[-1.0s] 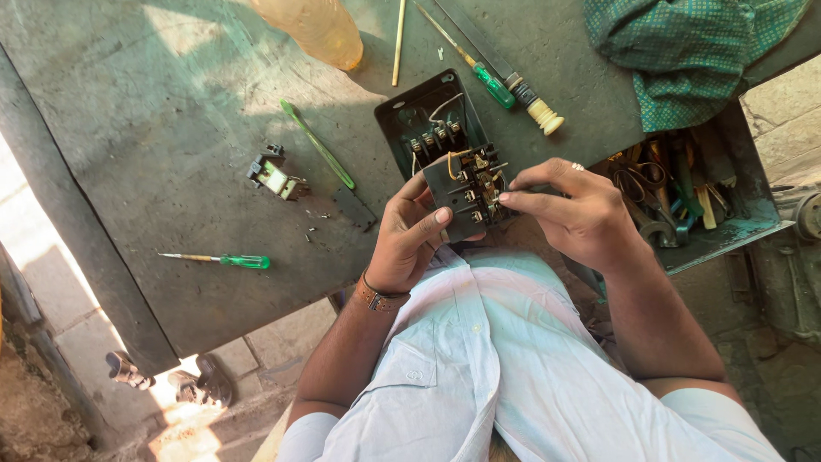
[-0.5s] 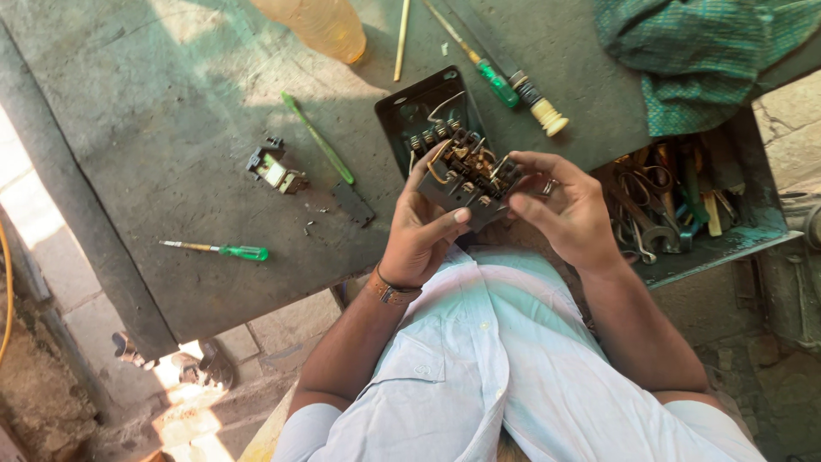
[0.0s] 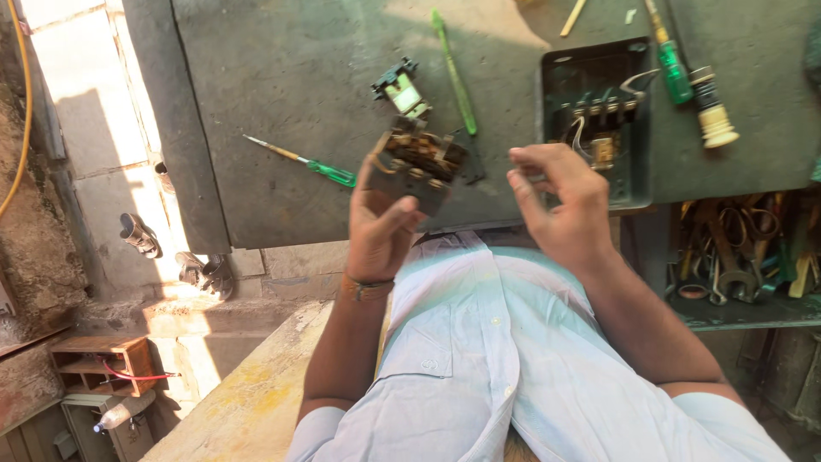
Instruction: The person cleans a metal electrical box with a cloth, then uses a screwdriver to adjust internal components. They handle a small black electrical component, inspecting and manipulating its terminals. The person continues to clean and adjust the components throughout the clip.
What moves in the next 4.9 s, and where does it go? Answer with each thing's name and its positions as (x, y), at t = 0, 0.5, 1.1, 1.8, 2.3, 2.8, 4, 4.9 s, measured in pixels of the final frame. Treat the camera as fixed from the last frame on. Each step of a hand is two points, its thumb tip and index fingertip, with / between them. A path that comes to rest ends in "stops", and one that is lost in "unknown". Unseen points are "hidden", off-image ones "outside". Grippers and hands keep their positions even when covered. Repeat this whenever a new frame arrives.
black electrical contactor block: (416, 167) (369, 169) (449, 185) (529, 206) (546, 205) (546, 193) (592, 226) (576, 233)
flat black cover plate: (471, 163) (537, 190) (637, 230) outside outside (674, 158) (666, 271) (610, 253)
left hand: (415, 201)/(398, 140) (360, 199)/(358, 143) (428, 213)/(450, 153) (507, 230)/(534, 175) (529, 224)/(550, 166) (530, 217)/(548, 164) (573, 230)/(607, 188) (560, 241)/(591, 193)
right hand: (517, 180)/(515, 154) (480, 174)/(466, 129) (621, 245)/(661, 234) outside (799, 204)/outside (645, 184)/(663, 148) (623, 313)/(671, 244) (579, 287)/(616, 204)

